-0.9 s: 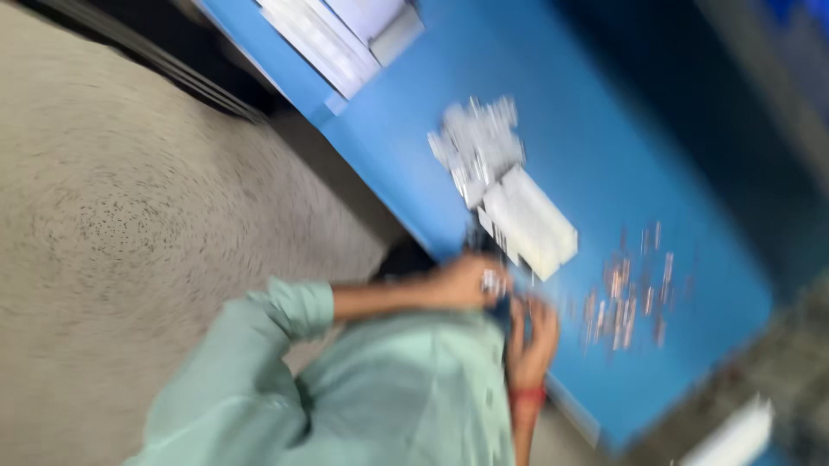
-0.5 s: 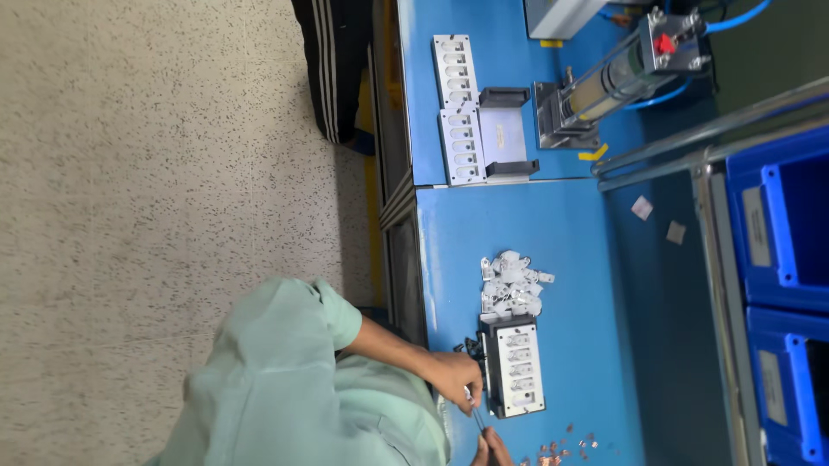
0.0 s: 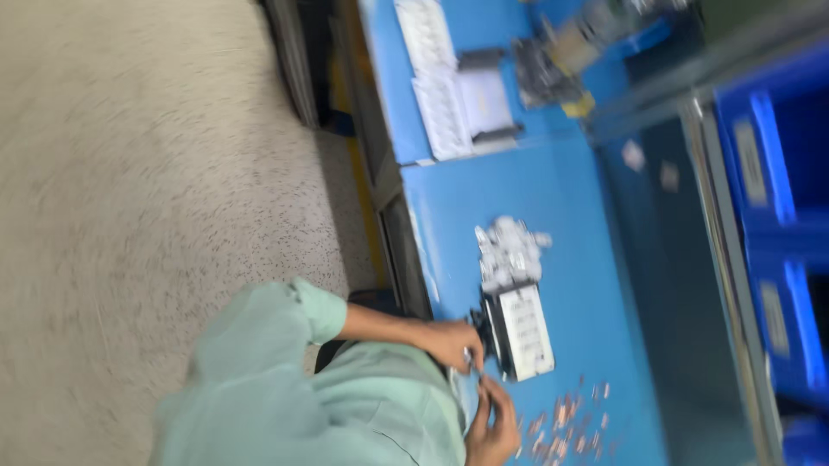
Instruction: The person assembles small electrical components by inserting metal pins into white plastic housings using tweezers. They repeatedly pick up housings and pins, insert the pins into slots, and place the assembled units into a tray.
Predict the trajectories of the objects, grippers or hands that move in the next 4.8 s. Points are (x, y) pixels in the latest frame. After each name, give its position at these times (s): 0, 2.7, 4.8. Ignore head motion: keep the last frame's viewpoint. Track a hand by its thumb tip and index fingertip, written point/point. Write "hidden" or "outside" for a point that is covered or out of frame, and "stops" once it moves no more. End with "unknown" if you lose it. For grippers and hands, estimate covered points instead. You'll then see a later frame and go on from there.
black tweezers: (482, 379) (490, 412) hidden
white five-slot tray: (443, 116) (435, 126) (510, 337)
left hand: (465, 374)/(479, 367) (466, 114)/(476, 108) (482, 352)/(542, 353)
right hand: (486, 390)/(489, 384) (491, 399)/(493, 405) unknown

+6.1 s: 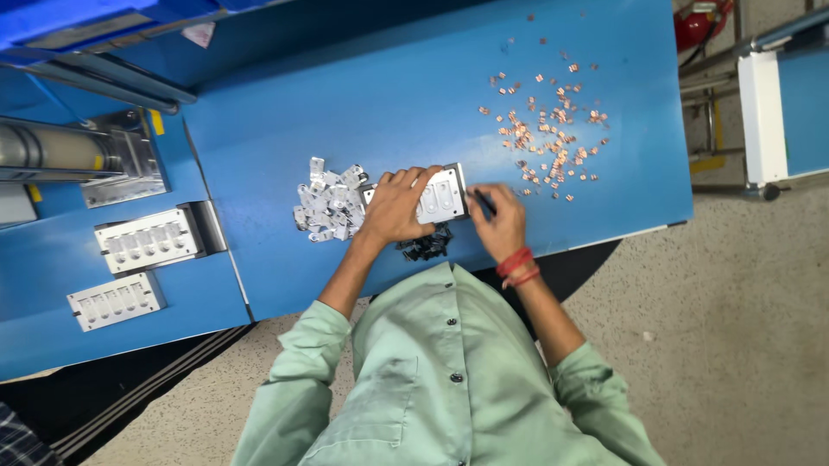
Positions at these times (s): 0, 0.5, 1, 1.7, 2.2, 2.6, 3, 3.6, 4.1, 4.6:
black tweezers: (484, 203) (493, 223) (500, 232) (520, 214) (517, 219) (492, 257) (469, 264) (462, 265) (460, 255) (466, 277)
small black pin: hidden hidden hidden hidden (451, 250) (469, 266) (450, 272) (441, 270) hidden hidden
left hand: (430, 227)/(436, 165) (422, 270)/(423, 245) (418, 265)/(418, 252) (420, 251)/(425, 238) (449, 251)/(459, 250) (464, 265)/(473, 267) (450, 264)/(451, 268) (376, 250)/(369, 250) (440, 268)/(440, 249) (446, 267)/(449, 247)
right hand: (469, 197)/(473, 189) (477, 222)/(481, 215) (485, 235)/(490, 228) (521, 219)/(524, 206) (502, 217)/(510, 211) (476, 271)/(476, 263) (454, 277)/(451, 266) (445, 276)/(446, 265) (449, 263)/(448, 255) (462, 282)/(463, 278)

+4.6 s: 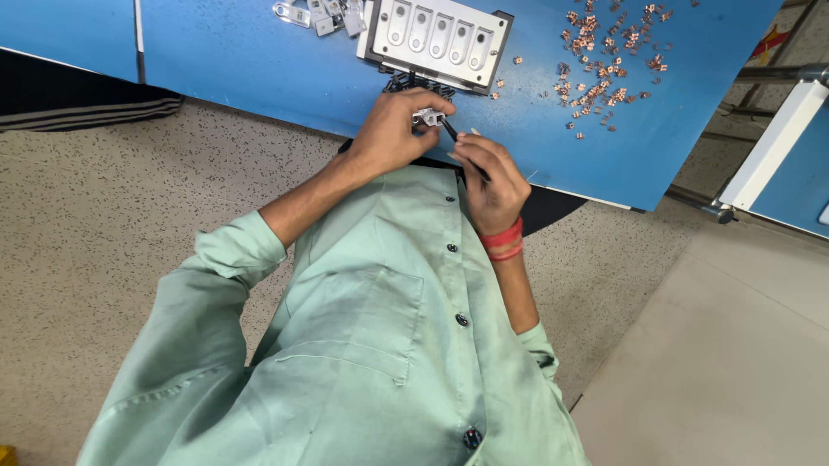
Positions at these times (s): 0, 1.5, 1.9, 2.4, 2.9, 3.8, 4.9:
black tweezers: (464, 146) (512, 106) (500, 135) (478, 158) (459, 150) (478, 139) (463, 149)
white plastic housing: (429, 118) (396, 28) stops
white plastic housing: hidden hidden hidden hidden hidden (442, 135) (432, 121)
small black pin: hidden hidden (439, 113) (454, 139) (435, 148) hidden hidden
left hand: (434, 131)/(450, 107) (427, 134)/(437, 126) (437, 117)/(444, 109) (445, 132)/(463, 116) (343, 38)/(359, 17) (448, 149)/(459, 126) (432, 127)/(452, 108)
right hand: (454, 150)/(462, 144) (490, 102)/(505, 94) (482, 120)/(494, 122) (452, 143)/(465, 136) (432, 154)/(446, 142) (443, 145)/(463, 137) (458, 153)/(465, 147)

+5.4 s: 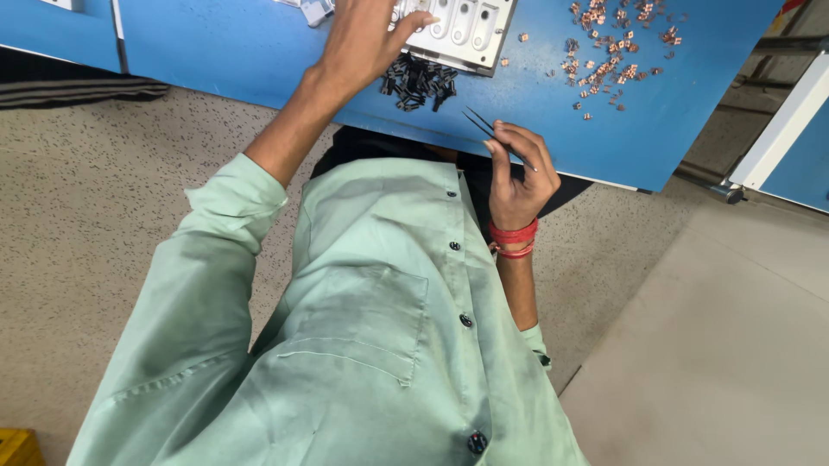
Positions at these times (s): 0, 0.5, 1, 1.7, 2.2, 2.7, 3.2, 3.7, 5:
black tweezers: (496, 135) (527, 135) (517, 75) (474, 134) (452, 133) (438, 134) (486, 134) (485, 126) (466, 136)
white plastic housing: (423, 61) (409, 10) (409, 10) (409, 10) (409, 10) (409, 10) (409, 10) (409, 10) hidden
white plastic housing: hidden hidden hidden hidden hidden hidden (386, 78) (448, 113) (425, 106)
small black pin: hidden hidden hidden (408, 93) (424, 114) (415, 133) (461, 121) hidden hidden
right hand: (490, 137)/(499, 129) (512, 126)/(515, 115) (494, 77)/(513, 57) (449, 129)/(459, 114) (428, 124)/(430, 104) (418, 138)/(428, 120) (459, 129)/(469, 123) (452, 123)/(466, 115) (470, 144)/(479, 140)

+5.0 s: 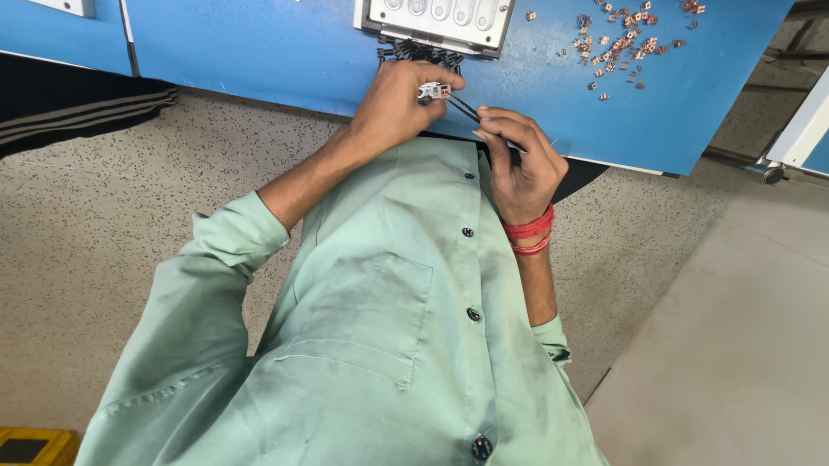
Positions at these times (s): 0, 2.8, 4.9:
black tweezers: (477, 116) (533, 138) (474, 109)
white plastic housing: (434, 92) hidden outside
right hand: (481, 125)/(490, 120) (525, 128)/(530, 117) (433, 116)/(447, 101)

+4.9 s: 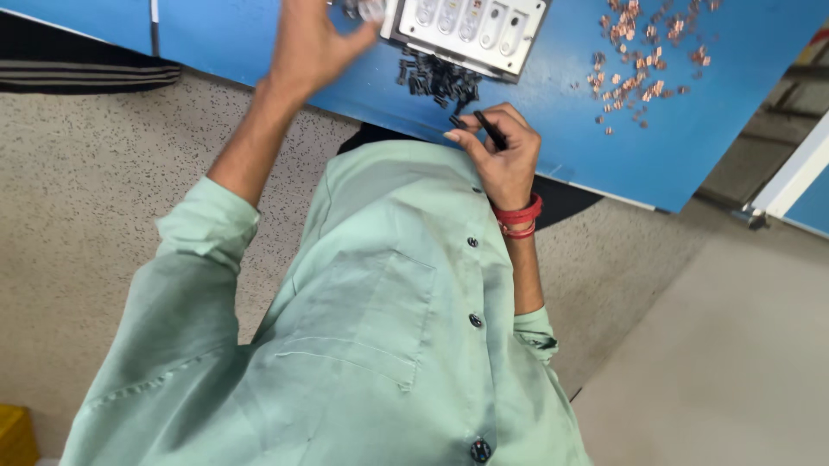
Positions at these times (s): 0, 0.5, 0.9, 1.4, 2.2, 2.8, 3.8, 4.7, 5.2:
black tweezers: (490, 129) (502, 134) (506, 154) (538, 137) (576, 143) (564, 130) (498, 137) (511, 124) (502, 135)
white plastic housing: hidden (467, 114) (465, 109) (475, 76) (493, 16) stops
right hand: (451, 131)/(466, 118) (486, 136)/(494, 128) (500, 162)/(507, 158) (527, 143)/(539, 137) (566, 124)/(572, 121) (547, 121)/(555, 114) (469, 128)/(479, 117) (495, 123)/(503, 115) (496, 139)/(508, 131)

